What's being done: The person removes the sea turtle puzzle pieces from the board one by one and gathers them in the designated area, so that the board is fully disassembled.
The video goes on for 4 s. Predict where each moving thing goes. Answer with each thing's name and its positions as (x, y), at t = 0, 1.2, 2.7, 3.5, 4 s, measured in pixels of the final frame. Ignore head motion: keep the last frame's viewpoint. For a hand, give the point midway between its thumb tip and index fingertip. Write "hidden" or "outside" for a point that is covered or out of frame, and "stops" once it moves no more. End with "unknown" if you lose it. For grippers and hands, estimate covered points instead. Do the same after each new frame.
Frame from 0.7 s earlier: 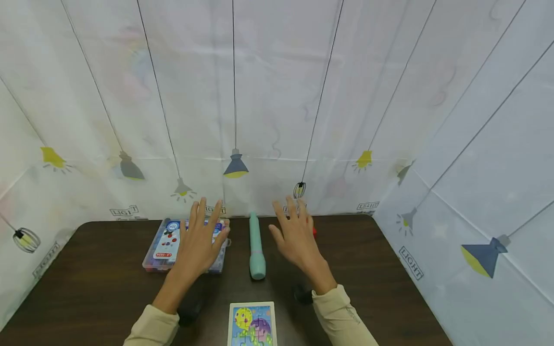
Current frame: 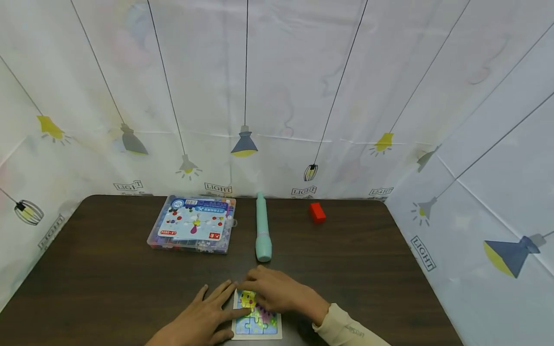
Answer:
blue and yellow corner puzzle piece: (245, 298) (244, 301) (293, 264) stops
right hand: (256, 289) (246, 297) (299, 258) (265, 294) (265, 293)

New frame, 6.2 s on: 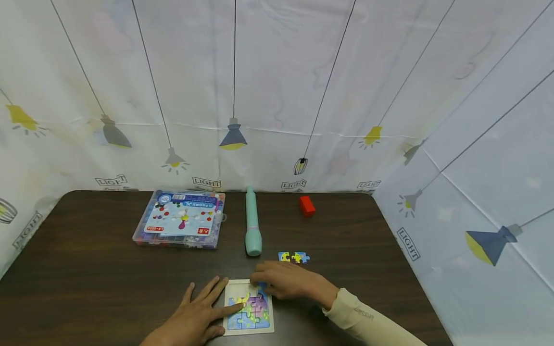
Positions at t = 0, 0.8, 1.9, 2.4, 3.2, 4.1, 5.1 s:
blue corner puzzle piece with purple patch: (261, 289) (317, 256) stops
blue edge puzzle piece with yellow flipper: (235, 304) (235, 304) (235, 304) (235, 304) (235, 307) (286, 273) (287, 274)
right hand: (268, 286) (324, 250) (285, 266) (251, 299) (249, 301) (296, 268) (261, 294)

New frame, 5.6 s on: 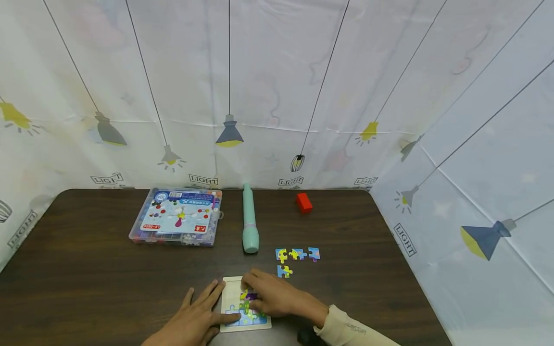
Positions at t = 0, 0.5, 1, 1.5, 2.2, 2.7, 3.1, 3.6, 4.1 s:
yellow, green and purple center puzzle piece: (247, 300) (256, 291) (299, 270) stops
purple turtle shell edge puzzle piece: (259, 301) (259, 301) (259, 301) (259, 301) (259, 301) (257, 300) (259, 297) (311, 269) (313, 269)
right hand: (256, 295) (269, 284) (307, 263) (306, 263) (279, 275) (265, 297) (269, 294) (321, 265) (319, 265)

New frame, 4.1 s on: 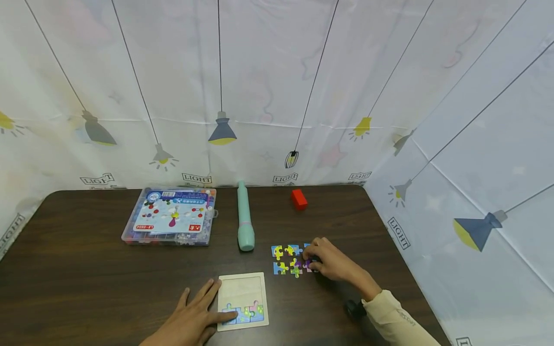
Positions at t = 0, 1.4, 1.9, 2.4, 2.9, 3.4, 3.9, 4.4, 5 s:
light blue corner puzzle piece: (229, 316) (229, 314) (229, 315) (247, 300) (282, 287) stops
left hand: (239, 318) (238, 326) stops
right hand: (315, 261) (244, 309) (241, 307) (260, 292) (290, 279) (288, 278) (259, 299) (252, 311) (252, 311)

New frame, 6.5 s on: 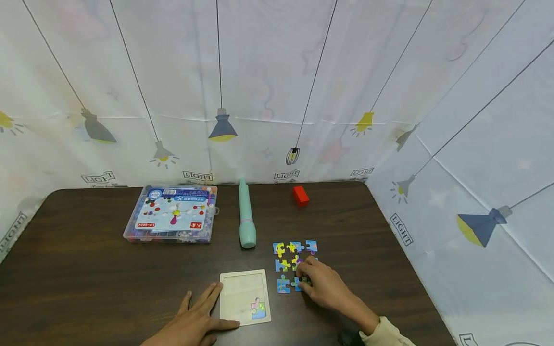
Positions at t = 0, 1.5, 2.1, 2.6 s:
blue, pink and green corner puzzle piece: (259, 310) (262, 306) (320, 283) (320, 282)
right hand: (307, 279) (274, 301) (327, 276) (325, 274)

